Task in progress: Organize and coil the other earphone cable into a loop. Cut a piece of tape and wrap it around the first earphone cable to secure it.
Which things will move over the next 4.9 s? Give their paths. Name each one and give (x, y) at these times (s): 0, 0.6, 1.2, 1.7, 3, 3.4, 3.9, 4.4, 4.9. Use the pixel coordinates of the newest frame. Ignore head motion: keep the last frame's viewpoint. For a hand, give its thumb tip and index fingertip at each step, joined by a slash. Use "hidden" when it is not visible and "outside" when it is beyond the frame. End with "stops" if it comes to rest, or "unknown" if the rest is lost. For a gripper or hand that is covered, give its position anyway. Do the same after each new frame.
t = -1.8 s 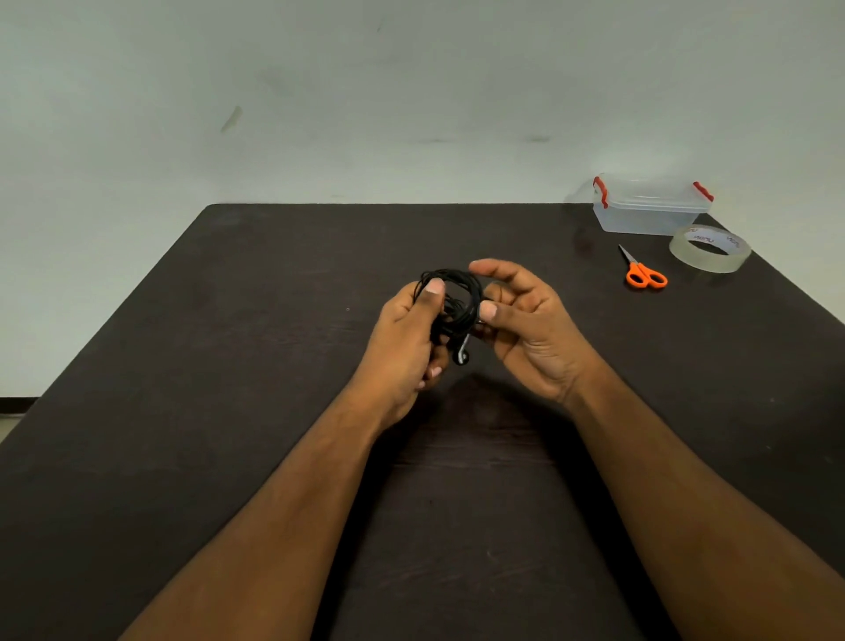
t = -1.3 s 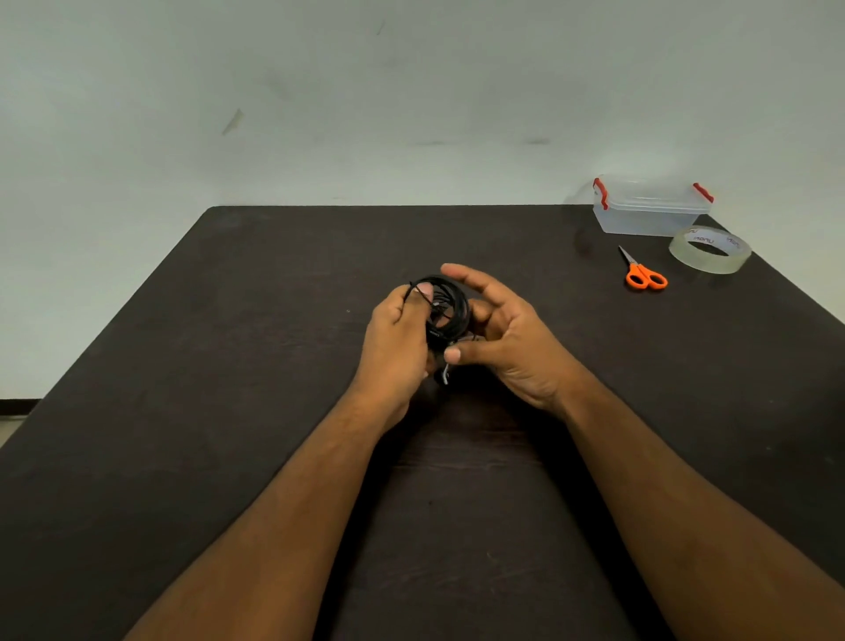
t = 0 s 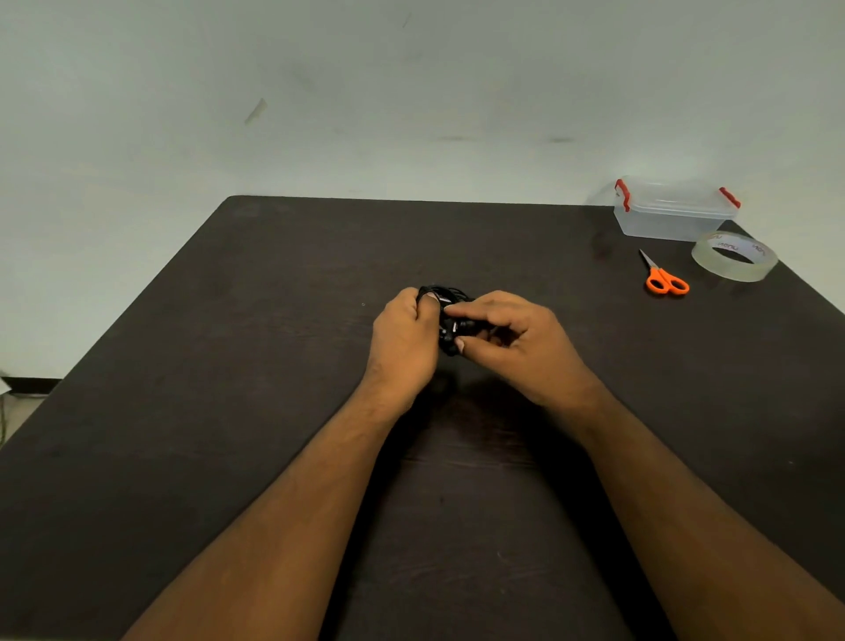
black coiled earphones: (452, 321) (454, 320) (463, 323) (472, 315) (493, 358) (501, 374) (502, 373) (516, 366) (516, 366)
left hand: (428, 291)/(442, 306) (436, 295)/(453, 314) (445, 312)/(455, 337) (464, 299)/(466, 316) (478, 335)/(483, 356) (488, 345)/(470, 348) (488, 341)/(470, 351) (480, 304)/(472, 316) (654, 280)/(659, 269)
right hand: (458, 342)/(445, 303) (462, 321)/(450, 301) (465, 318)/(458, 324) (478, 312)/(465, 295) (500, 351)/(493, 342) (492, 358)/(494, 348) (492, 333)/(487, 335) (514, 314)/(524, 335) (739, 281)/(731, 280)

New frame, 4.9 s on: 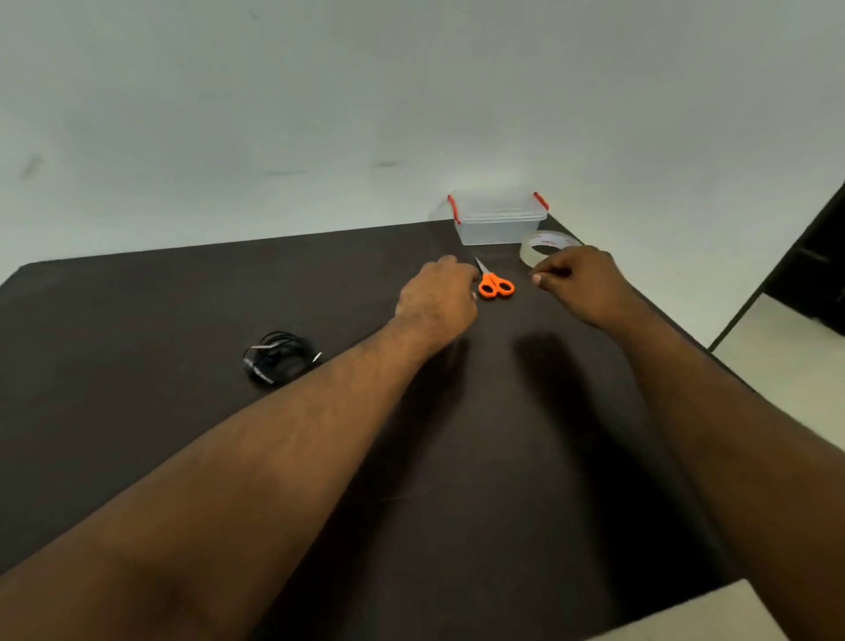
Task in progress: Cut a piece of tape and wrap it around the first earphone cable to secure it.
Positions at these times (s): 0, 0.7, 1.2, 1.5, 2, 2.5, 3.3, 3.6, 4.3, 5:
orange-handled scissors: (491, 280) (494, 297) (448, 411) (448, 411) (448, 411) (448, 411) (448, 411) (453, 420) (455, 373) (371, 336)
roll of clear tape: (549, 248) (551, 251) (442, 327) (372, 342) (371, 355) (460, 304) (406, 322) (375, 345) stops
left hand: (468, 290)/(474, 278) (511, 308)/(514, 317) (425, 378)/(399, 363) (380, 385)/(339, 343) (352, 364)/(350, 347) (321, 352)/(319, 360) (323, 358)/(320, 358) (322, 357)/(320, 360) (312, 349)/(314, 351) (310, 346)/(316, 350)
right hand: (536, 279)/(533, 279) (563, 271)/(549, 259) (452, 354)/(451, 330) (391, 374)/(391, 345) (389, 380)/(412, 353) (506, 317)/(488, 303) (444, 313)/(454, 300) (444, 411)/(479, 403) (469, 374)/(473, 355) (406, 339)/(420, 306)

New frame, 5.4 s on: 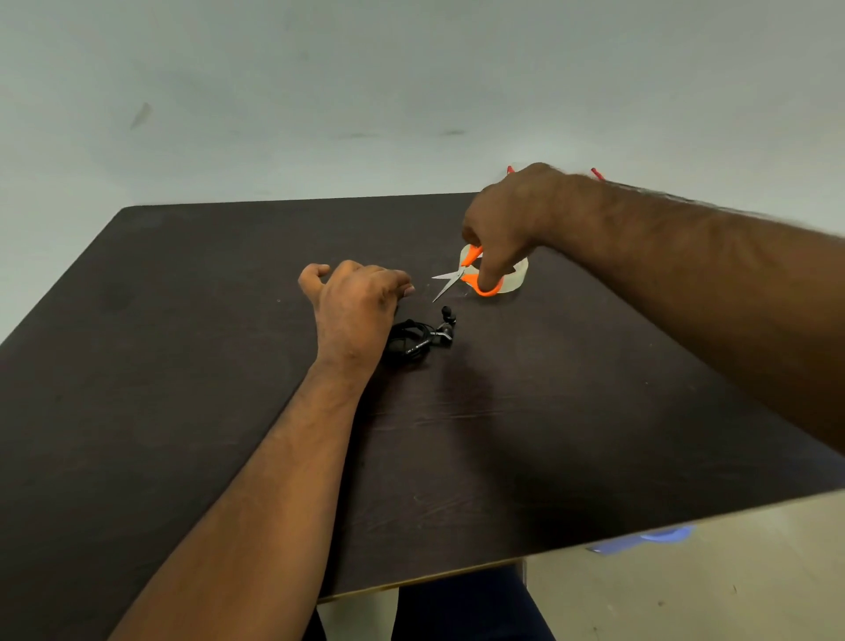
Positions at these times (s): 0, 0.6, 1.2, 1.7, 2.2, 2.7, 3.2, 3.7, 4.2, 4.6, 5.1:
black coiled earphones: (411, 340) (411, 340) (411, 340) (411, 340) (411, 340) (411, 340) (411, 340) (404, 328) (414, 328) (410, 310) (395, 303)
orange-handled scissors: (470, 272) (462, 272) (516, 326) (524, 322) stops
small piece of clear tape: hidden (415, 286) (405, 277) (419, 293) (417, 306) (448, 289) (433, 289) (421, 306) (418, 310) (454, 275) (411, 297)
left hand: (400, 286)/(406, 289) (393, 279)/(398, 285) (405, 273)/(406, 272) (418, 294)/(419, 283) (422, 309)/(395, 279) (406, 318)/(402, 297) (414, 362)/(417, 309) (422, 359)/(397, 337) (419, 349)/(420, 335) (398, 312)/(405, 315) (381, 294)/(397, 301)
right hand: (481, 285)/(499, 258) (486, 264)/(493, 255) (536, 327)/(555, 323) (539, 313)/(552, 302) (421, 316)/(417, 302) (452, 283)/(461, 288) (444, 288)/(450, 285) (430, 303)/(434, 295) (429, 309)/(431, 301) (454, 276)/(458, 273) (419, 297)/(423, 303)

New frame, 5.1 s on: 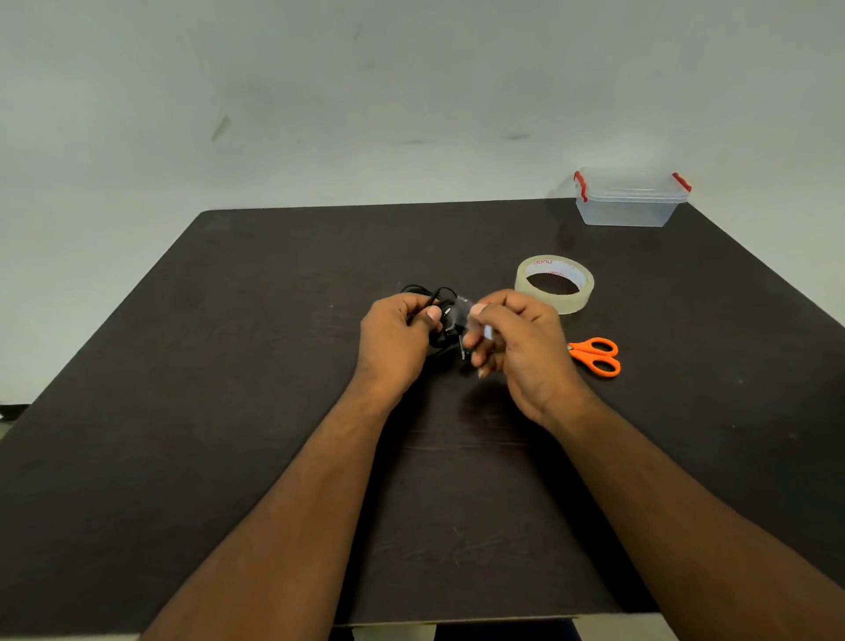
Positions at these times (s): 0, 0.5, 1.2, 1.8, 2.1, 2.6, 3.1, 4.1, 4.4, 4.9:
black coiled earphones: (445, 328) (446, 315) (442, 316) (448, 307) (455, 306) (440, 303) (440, 287) (448, 317) (445, 316) (454, 319)
small piece of clear tape: (463, 312) (452, 321) (450, 316) (446, 306) (455, 307) (455, 308) (469, 290) (440, 295) (435, 289) (452, 292)
left hand: (432, 306)/(448, 315) (426, 303)/(439, 263) (430, 293)/(442, 280) (429, 294)/(447, 227) (440, 289)/(453, 228) (436, 289)/(438, 274) (440, 302)/(444, 279) (443, 299)/(413, 275) (437, 297)/(415, 292) (438, 289)/(434, 293)
right hand: (472, 312)/(475, 319) (459, 326)/(453, 329) (457, 323)/(450, 318) (444, 308)/(439, 306) (452, 302)/(444, 295) (449, 290)/(443, 290) (506, 254)/(422, 277) (458, 309)/(471, 285) (453, 308)/(454, 277) (460, 299)/(466, 293)

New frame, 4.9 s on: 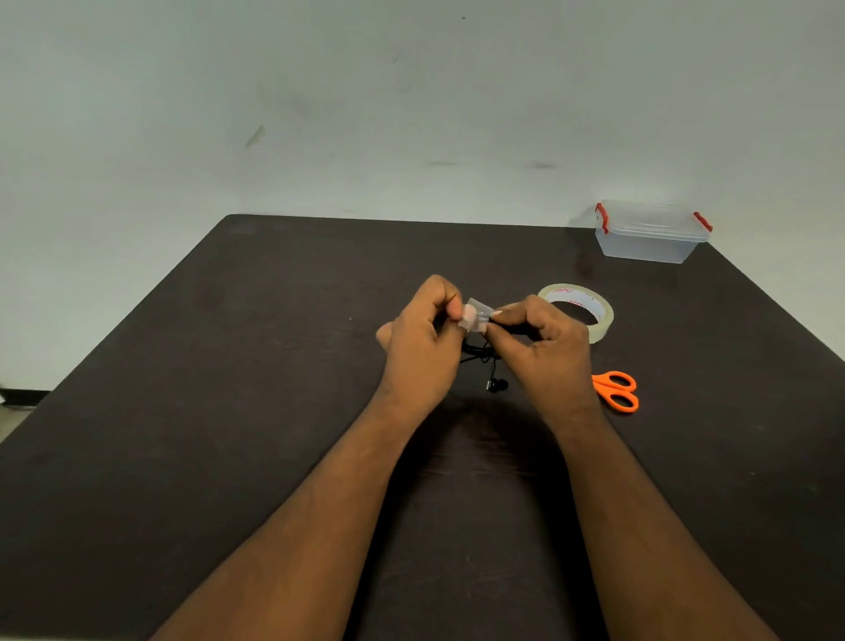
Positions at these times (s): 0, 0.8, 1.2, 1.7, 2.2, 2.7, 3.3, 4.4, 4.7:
black coiled earphones: (478, 344) (483, 339) (476, 340) (481, 345) (472, 345) (470, 350) (461, 357) (449, 347) (462, 352)
small piece of clear tape: (477, 316) (487, 303) (467, 309) (477, 323) (467, 322) (466, 327) (457, 334) (449, 323) (463, 330)
left hand: (463, 312)/(460, 316) (477, 316)/(486, 290) (430, 290)/(433, 295) (490, 344)/(492, 301) (468, 333)/(466, 297) (470, 345)/(469, 322) (453, 344)/(456, 339) (442, 321)/(451, 326) (456, 330)/(461, 331)
right hand: (484, 324)/(491, 318) (488, 323)/(493, 315) (483, 330)/(488, 324) (483, 328)/(488, 324) (476, 332)/(481, 326) (476, 336)/(477, 322) (467, 344)/(470, 325) (463, 334)/(456, 329) (476, 329)/(474, 323)

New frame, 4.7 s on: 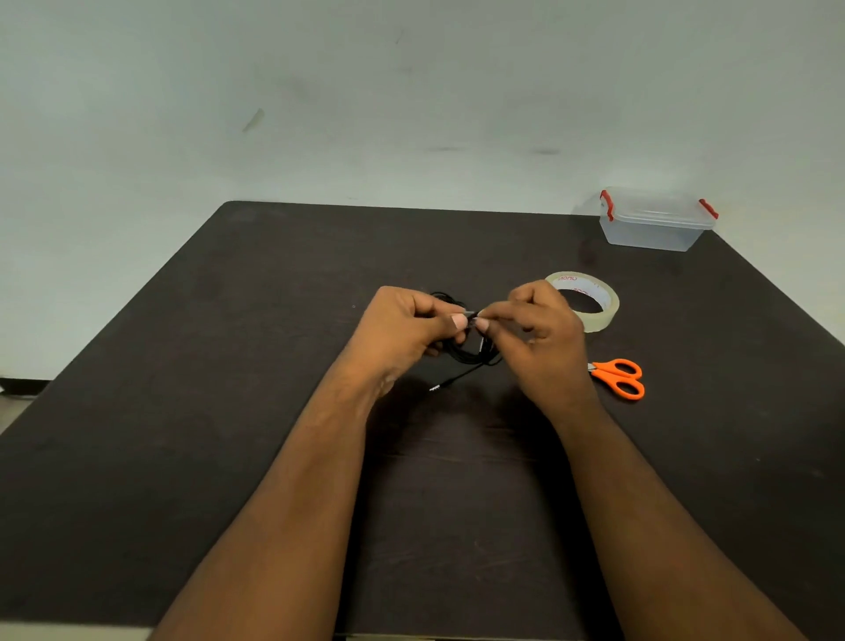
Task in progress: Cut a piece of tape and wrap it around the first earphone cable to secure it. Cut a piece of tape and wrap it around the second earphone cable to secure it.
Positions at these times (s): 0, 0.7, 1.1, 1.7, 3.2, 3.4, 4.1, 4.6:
black coiled earphones: (469, 340) (473, 354) (491, 358) (487, 338) (401, 280) (343, 315) (336, 323) (336, 323)
small piece of clear tape: (470, 317) (482, 325) (488, 329) (491, 319) hidden hidden (319, 316) (319, 316)
left hand: (463, 318)/(468, 318) (463, 328)/(473, 327) (479, 330)/(496, 297) (478, 316)/(475, 293) (382, 263)/(387, 271) (340, 289)/(336, 306) (564, 357)/(542, 343) (576, 332)/(571, 321)
right hand: (482, 317)/(481, 310) (483, 320)/(480, 320) (492, 321)/(492, 319) (495, 320)/(491, 318) (502, 296)/(524, 300) (478, 307)/(500, 311) (622, 367)/(619, 363) (624, 386)/(625, 379)

